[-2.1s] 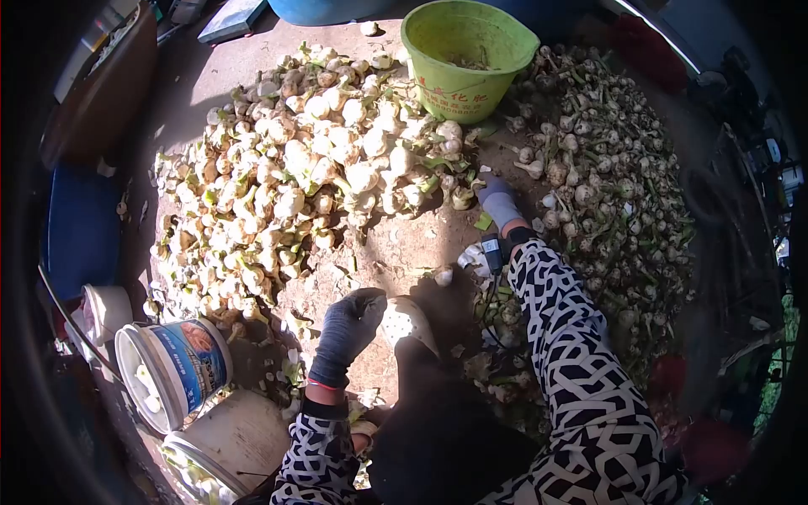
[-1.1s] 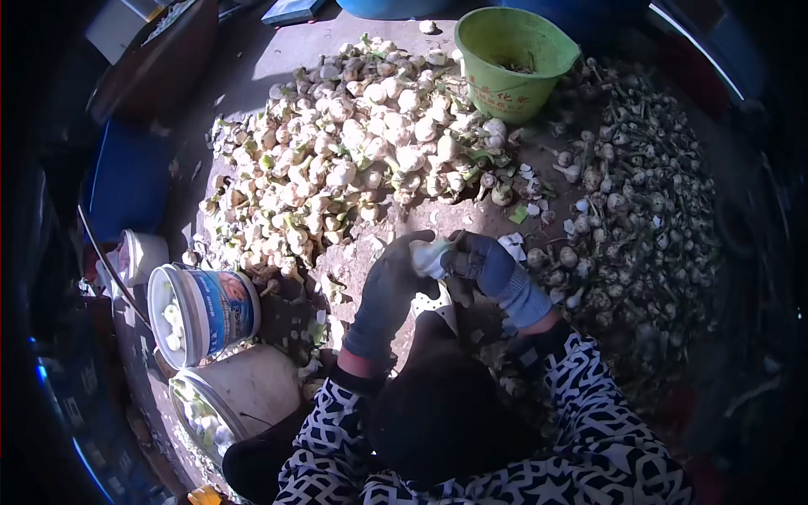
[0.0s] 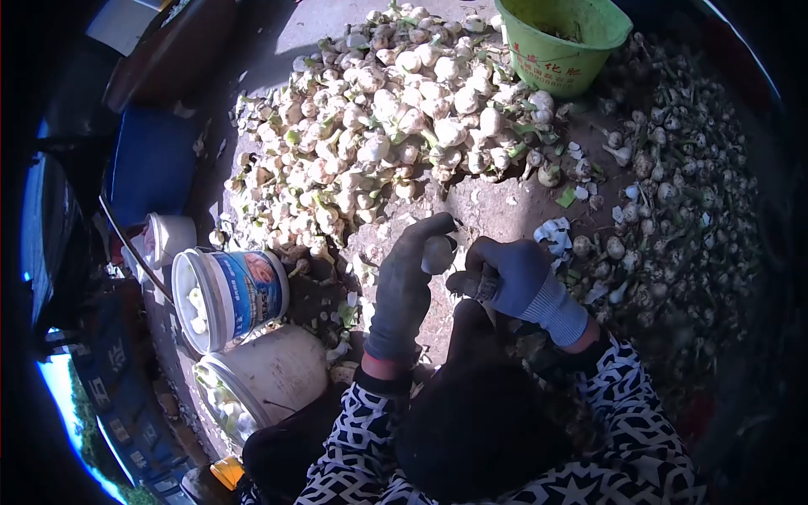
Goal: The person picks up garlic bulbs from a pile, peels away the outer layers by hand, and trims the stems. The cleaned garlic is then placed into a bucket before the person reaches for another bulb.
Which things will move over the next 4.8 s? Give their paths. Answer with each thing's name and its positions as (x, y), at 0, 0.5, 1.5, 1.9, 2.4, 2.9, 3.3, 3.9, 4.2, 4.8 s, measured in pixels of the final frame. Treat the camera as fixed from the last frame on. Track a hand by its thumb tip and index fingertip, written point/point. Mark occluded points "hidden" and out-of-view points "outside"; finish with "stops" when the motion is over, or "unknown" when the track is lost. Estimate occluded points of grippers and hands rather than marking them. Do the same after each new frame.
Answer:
garlic bulb: hidden hidden (500, 280) (484, 271) (433, 279) (407, 277) (354, 267) hidden hidden hidden
garlic bulb: (549, 174) (549, 174) (549, 174) (549, 174) (549, 174) (549, 174) (549, 174) (548, 175) (455, 235) (375, 241)
left hand: (433, 244)/(441, 220) (442, 249)/(446, 233) (344, 278)/(362, 265) (484, 290)/(461, 249) (446, 292)/(429, 257) (415, 274)/(409, 259) (332, 257)/(347, 235) (233, 288)/(249, 272) (459, 257)/(424, 217) (388, 236)/(360, 236)
right hand: (452, 285)/(478, 268) (456, 261)/(459, 275) (494, 275)/(503, 263) (485, 257)/(490, 264) (455, 275)/(449, 280) (452, 263)/(437, 275) (466, 344)/(452, 320) (548, 176)/(557, 163) (485, 209)/(484, 211) (465, 247)/(465, 247)

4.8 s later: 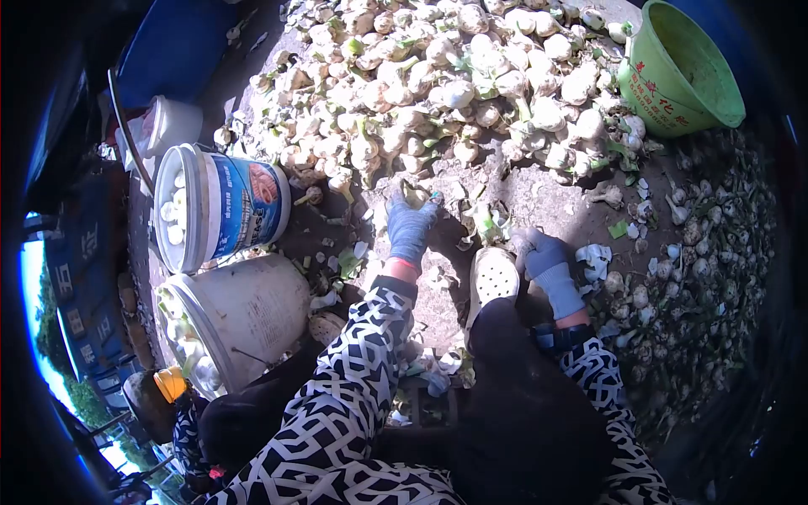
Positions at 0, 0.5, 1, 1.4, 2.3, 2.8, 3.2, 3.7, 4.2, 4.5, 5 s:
garlic bulb: (414, 197) (473, 238) (459, 256) (422, 262) (407, 294) (383, 306) (372, 310) (333, 344) (320, 353) (335, 354) (340, 354)
left hand: (432, 197)/(398, 184) (471, 249)/(449, 190) (467, 275)/(456, 237) (424, 267)/(418, 244) (423, 272)/(424, 250) (396, 271)/(387, 246) (377, 274)/(386, 257) (364, 284)/(372, 267) (375, 294)/(372, 276) (367, 287)/(372, 271) (350, 298)/(361, 278)
right hand: (515, 242)/(515, 241) (473, 221)/(480, 217) (489, 244)/(475, 252) (457, 240)/(442, 251) (465, 275)/(446, 289) (452, 329)/(457, 286) (423, 283)/(421, 277) (409, 324)/(413, 288) (421, 293)/(418, 292) (411, 318)/(411, 300) (415, 308)/(423, 305)

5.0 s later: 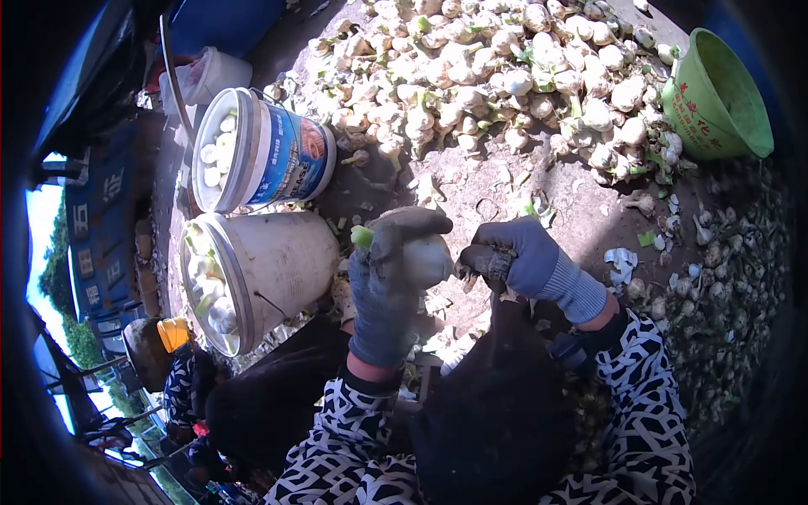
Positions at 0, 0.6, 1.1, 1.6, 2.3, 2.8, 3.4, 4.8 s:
garlic bulb: (425, 259) (382, 250) (230, 274) hidden hidden hidden hidden hidden
garlic bulb: hidden hidden hidden (586, 147) (479, 227) (446, 230) (383, 208) (272, 194)
left hand: (413, 235)/(426, 217) (349, 222)/(379, 194) (210, 271)/(209, 253) (478, 190)/(469, 166) (525, 243)/(501, 183) (446, 186)/(444, 175) (347, 185)/(368, 166) (496, 218)/(447, 158)
right hand: (467, 261)/(473, 261) (473, 268)/(475, 262) (541, 245)/(531, 229) (598, 161)/(625, 125) (533, 218)/(526, 217) (484, 242)/(470, 249) (557, 270)/(517, 248) (541, 174)/(534, 153)

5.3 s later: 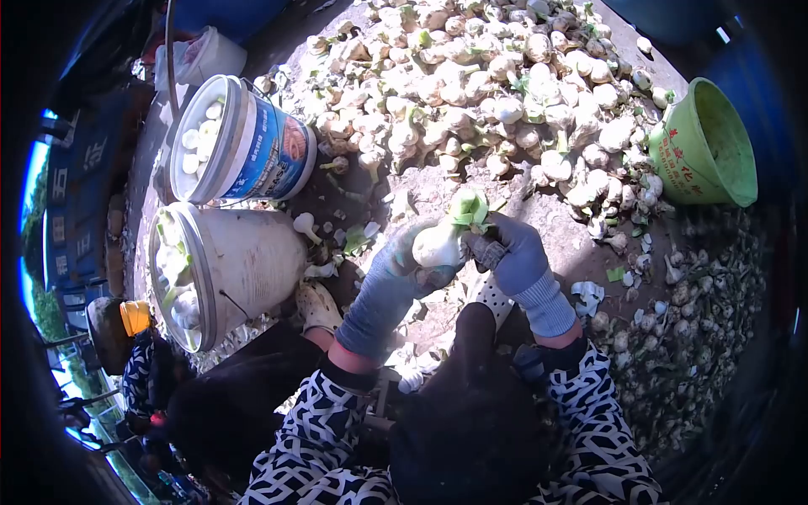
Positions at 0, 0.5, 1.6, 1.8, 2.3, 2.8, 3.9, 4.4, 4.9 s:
garlic bulb: (437, 246) (416, 284) (350, 250) (238, 272) (143, 299) hidden hidden hidden hidden
garlic bulb: hidden hidden hidden hidden hidden hidden (542, 167) (425, 235) (389, 254)
left hand: (450, 272)/(440, 227) (423, 266)/(429, 252) (321, 252)/(335, 232) (223, 272)/(231, 252) (185, 275)/(158, 261) (144, 292)/(144, 288) (390, 262)/(382, 230) (447, 266)/(410, 213) (416, 281)/(398, 230)
right hand: (468, 241)/(463, 231) (443, 272)/(424, 271) (374, 273)/(379, 252) (389, 232)/(372, 226) (298, 233)/(291, 213) (162, 288)/(147, 257) (537, 176)/(545, 153) (433, 242)/(452, 209) (428, 259)/(417, 252)

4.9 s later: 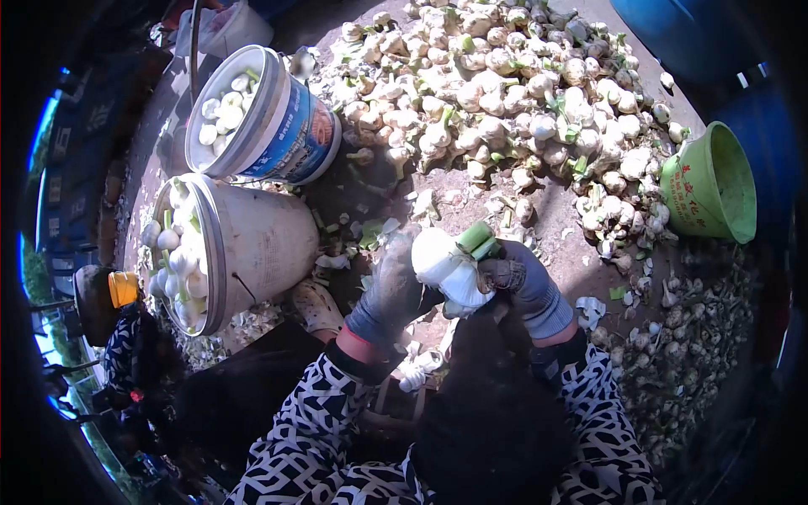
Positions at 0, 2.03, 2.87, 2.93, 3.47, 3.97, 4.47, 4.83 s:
garlic bulb: hidden (424, 231) (406, 269) (405, 268) (370, 228) (159, 254) hidden hidden
garlic bulb: hidden (544, 214) (544, 214) (544, 214) (544, 214) (544, 214) (437, 224) (433, 239)
left hand: (455, 282)/(444, 231) (445, 255)/(407, 197) (403, 258)/(397, 231) (410, 254)/(413, 236) (340, 202)/(369, 193) (141, 242)/(126, 233) (458, 237)/(438, 203) (442, 259)/(422, 205)
right hand: (478, 262)/(463, 255) (456, 233)/(449, 223) (437, 263)/(431, 280) (434, 261)/(430, 277) (497, 348)/(482, 343) (546, 237)/(558, 218) (467, 249)/(481, 193) (456, 229)/(464, 241)

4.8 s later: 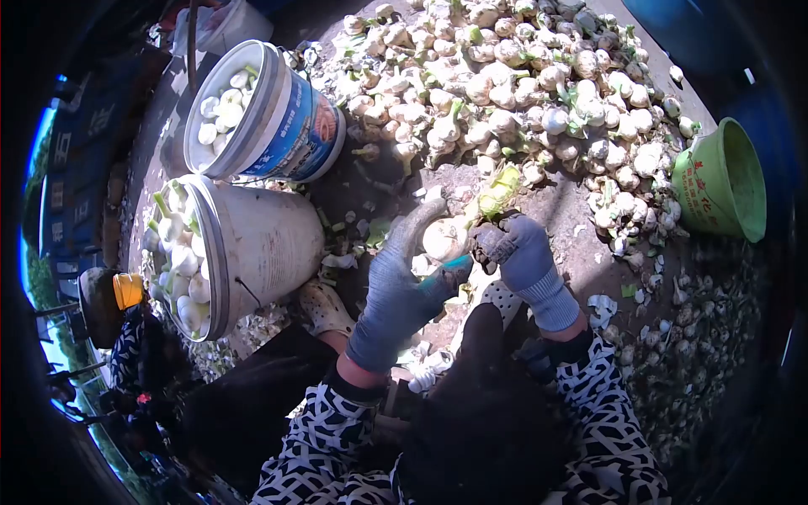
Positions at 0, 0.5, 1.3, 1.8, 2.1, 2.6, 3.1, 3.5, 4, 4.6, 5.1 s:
garlic bulb: (444, 239) (436, 249) (391, 239) (387, 224) (405, 233) (427, 225) (422, 241) (224, 92) hidden hidden hidden
garlic bulb: hidden hidden hidden hidden hidden hidden hidden hidden (543, 139) (491, 231) (468, 244)
left hand: (457, 263)/(435, 206) (431, 249)/(427, 227) (393, 216)/(411, 203) (376, 207)/(400, 190) (394, 209)/(415, 198) (407, 218)/(423, 203) (399, 229)/(412, 216) (225, 156)/(265, 139) (476, 200)/(474, 182) (491, 251)/(478, 199) (492, 270)/(460, 197)
right hand: (471, 231)/(479, 243) (480, 240)/(440, 244) (532, 360)/(519, 298) (484, 351)/(471, 339) (445, 239)/(449, 214) (445, 249)/(456, 253) (498, 278)/(487, 271) (506, 260)/(504, 242) (527, 142)/(549, 131) (507, 224)/(507, 225) (495, 239)/(497, 241)

